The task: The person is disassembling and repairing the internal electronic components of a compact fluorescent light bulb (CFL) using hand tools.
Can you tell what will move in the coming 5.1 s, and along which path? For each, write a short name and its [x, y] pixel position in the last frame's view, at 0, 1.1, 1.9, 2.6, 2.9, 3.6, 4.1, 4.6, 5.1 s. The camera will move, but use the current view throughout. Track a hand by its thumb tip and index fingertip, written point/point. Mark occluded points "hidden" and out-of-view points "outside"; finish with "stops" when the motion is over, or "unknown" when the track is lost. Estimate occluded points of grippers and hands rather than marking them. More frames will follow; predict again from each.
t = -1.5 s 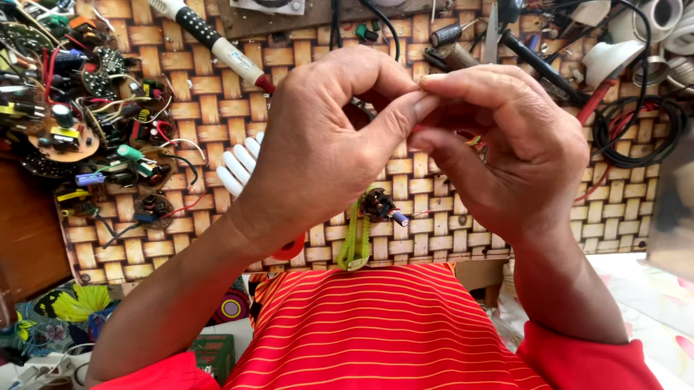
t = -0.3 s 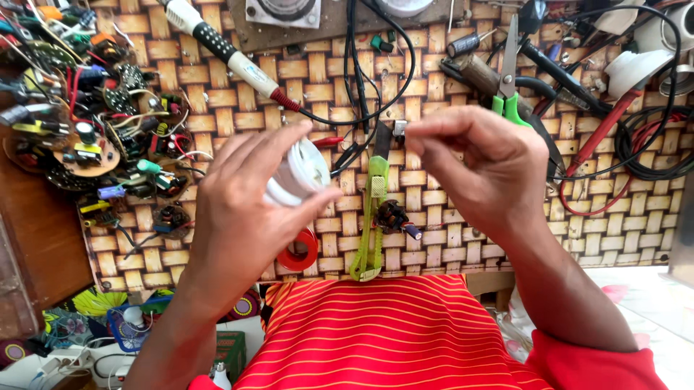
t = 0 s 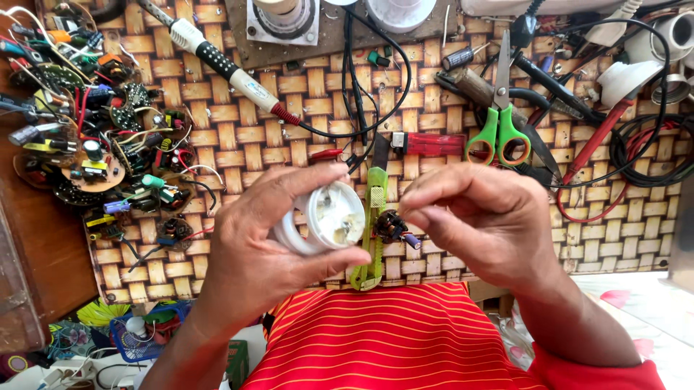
white spiral CFL bulb: [317, 220] [362, 231] [363, 245] [365, 248] [351, 265] [354, 276] [351, 260] [373, 272] [377, 289]
left hand: [368, 260]/[340, 171] [413, 254]/[380, 190] [411, 268]/[383, 204] [407, 278]/[397, 227] [419, 280]/[396, 216] [416, 292]/[403, 221] [392, 306]/[385, 198] [386, 307]/[403, 210] [380, 301]/[413, 221]
right hand: [409, 214]/[408, 208] [422, 230]/[421, 223] [407, 243]/[408, 235] [412, 257]/[418, 250] [419, 253]/[424, 231] [417, 249]/[422, 252] [449, 233]/[436, 228] [442, 223]/[454, 221] [461, 198]/[446, 197]

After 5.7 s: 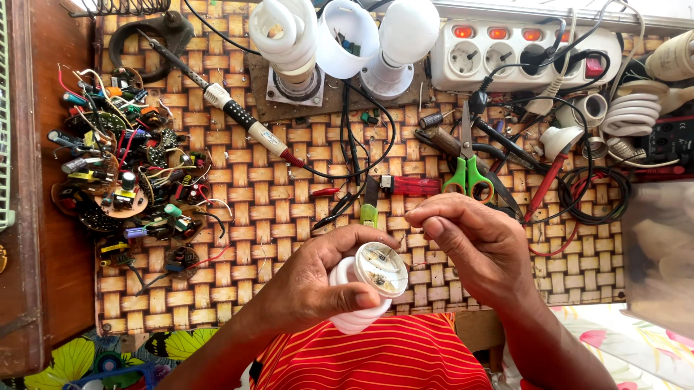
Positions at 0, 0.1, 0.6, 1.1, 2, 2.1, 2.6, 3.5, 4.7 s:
white spiral CFL bulb: [367, 285] [367, 287] [366, 296] [367, 296] [360, 285] [360, 285] [344, 274] [302, 258] [314, 279]
round circuit board with purple capacitor: hidden hidden hidden hidden [392, 249] [392, 249] [392, 249] [378, 254] [334, 288]
left hand: [374, 295]/[396, 248] [381, 302]/[395, 257] [383, 302]/[396, 281] [382, 312]/[395, 276] [369, 299]/[391, 264] [370, 297]/[391, 263] [347, 290]/[375, 248] [320, 283]/[328, 228] [342, 322]/[352, 256]
right hand: [430, 220]/[413, 222] [426, 221]/[407, 225] [400, 257]/[382, 253] [392, 248]/[392, 257] [435, 198]/[420, 203] [437, 197]/[421, 200] [446, 192]/[436, 190] [395, 270]/[392, 262] [396, 319]/[363, 297]

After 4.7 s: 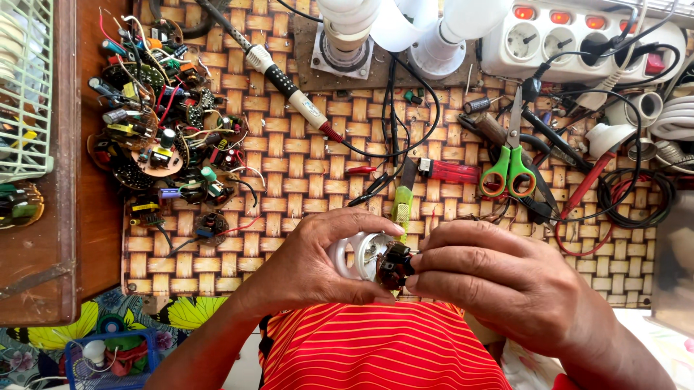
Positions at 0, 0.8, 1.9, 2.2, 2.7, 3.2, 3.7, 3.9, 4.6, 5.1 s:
white spiral CFL bulb: [359, 258] [357, 263] [360, 259] [353, 243] [366, 245] [371, 244] [372, 243] [370, 242] [371, 232] [374, 229]
round circuit board with purple capacitor: [395, 266] [397, 275] [393, 262] [381, 242] [388, 237] [398, 232] [397, 229] [390, 229] [395, 224] [394, 220]
left hand: [388, 303]/[398, 237] [388, 309]/[403, 245] [398, 298]/[409, 241] [391, 280]/[389, 217] [383, 267]/[386, 216] [394, 263]/[394, 215] [395, 259]/[394, 209] [398, 258]/[394, 210] [412, 255]/[397, 204] [413, 247]/[394, 199]
right hand: [461, 304]/[416, 279] [464, 317]/[423, 290] [464, 295]/[417, 271] [452, 247]/[446, 240] [420, 253]/[418, 239] [425, 247]/[428, 242] [426, 244]/[430, 240] [432, 240]/[440, 234] [415, 243]/[421, 246] [415, 236]/[417, 238]

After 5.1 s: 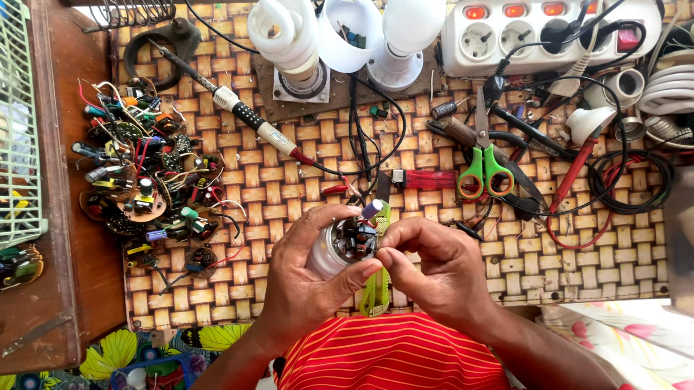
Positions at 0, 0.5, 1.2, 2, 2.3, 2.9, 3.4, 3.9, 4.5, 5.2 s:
white spiral CFL bulb: [335, 249] [336, 249] [353, 279] [357, 279] [355, 277] [354, 264] [355, 255] [349, 234] [347, 235] [357, 251]
round circuit board with purple capacitor: [355, 238] [355, 238] [362, 240] [369, 236] [368, 233] [366, 225] [364, 219] [367, 217] [366, 219] [370, 224]
left hand: [374, 263]/[354, 217] [375, 264]/[351, 215] [355, 256]/[376, 226] [367, 249]/[385, 226] [365, 247]/[383, 226] [367, 240]/[375, 219] [365, 237]/[364, 205] [373, 240]/[365, 200] [374, 244]/[362, 201] [370, 244]/[369, 204]
right hand: [382, 251]/[385, 252] [382, 247]/[384, 251] [401, 245]/[399, 224] [382, 264]/[378, 245] [382, 263]/[378, 243] [385, 262]/[379, 251] [385, 244]/[391, 240] [391, 234]/[396, 237] [390, 241]/[394, 240] [406, 239]/[404, 230]

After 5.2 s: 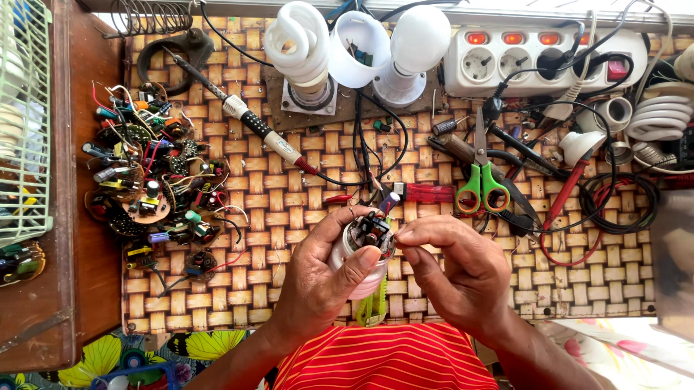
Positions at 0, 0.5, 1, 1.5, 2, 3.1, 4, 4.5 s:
white spiral CFL bulb: [358, 260] [366, 283] [367, 296] [367, 287] [368, 290] [375, 299] [373, 284] [368, 282]
round circuit board with purple capacitor: [372, 234] [378, 241] [386, 249] [383, 247] [389, 252] [399, 268] [401, 281] [398, 279]
left hand: [372, 254]/[371, 215] [368, 249]/[392, 233] [371, 250]/[392, 249] [378, 253]/[399, 239] [379, 254]/[405, 233] [386, 275]/[404, 247] [410, 308]/[415, 263] [411, 302]/[397, 251]
right hand: [407, 250]/[405, 241] [421, 254]/[415, 241] [421, 262]/[411, 249] [405, 259]/[403, 249] [409, 245]/[404, 207] [415, 258]/[411, 238] [418, 279]/[420, 260] [433, 297]/[433, 259]

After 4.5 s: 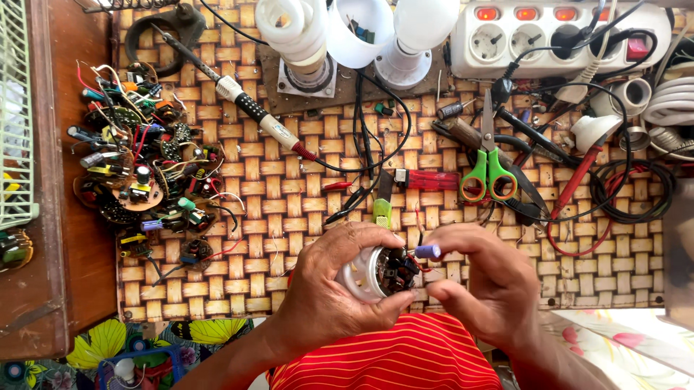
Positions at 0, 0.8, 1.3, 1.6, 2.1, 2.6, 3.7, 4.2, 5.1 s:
white spiral CFL bulb: [365, 273] [368, 270] [367, 269] [365, 268] [368, 262] [346, 247] [363, 254] [353, 256] [354, 252]
round circuit board with purple capacitor: [397, 270] [398, 269] [400, 266] [398, 266] [395, 259] [354, 234] [370, 240] [365, 248] [362, 242]
green-handled scissors: [488, 153] [488, 153] [488, 153] [488, 153] [488, 153] [488, 153] [488, 153] [517, 184] [502, 190]
black-handled pliers: [530, 139] [530, 139] [530, 139] [530, 139] [530, 139] [530, 139] [529, 134] [605, 128] [666, 146]
wooden-handled soldering iron: [467, 134] [467, 134] [467, 134] [467, 134] [467, 134] [467, 134] [467, 134] [551, 154] [540, 149]
left hand: [410, 294]/[397, 241] [414, 306]/[401, 243] [415, 303]/[406, 240] [414, 302]/[403, 242] [411, 286]/[404, 239] [366, 256]/[354, 213] [382, 265]/[370, 212] [382, 276]/[367, 225] [376, 267]/[365, 219]
right hand: [433, 288]/[434, 249] [415, 271]/[420, 259] [419, 270]/[423, 258] [416, 271]/[420, 257] [414, 266]/[420, 252] [547, 195]/[541, 188] [519, 151]/[520, 131] [622, 127]/[619, 116] outside/[672, 165]

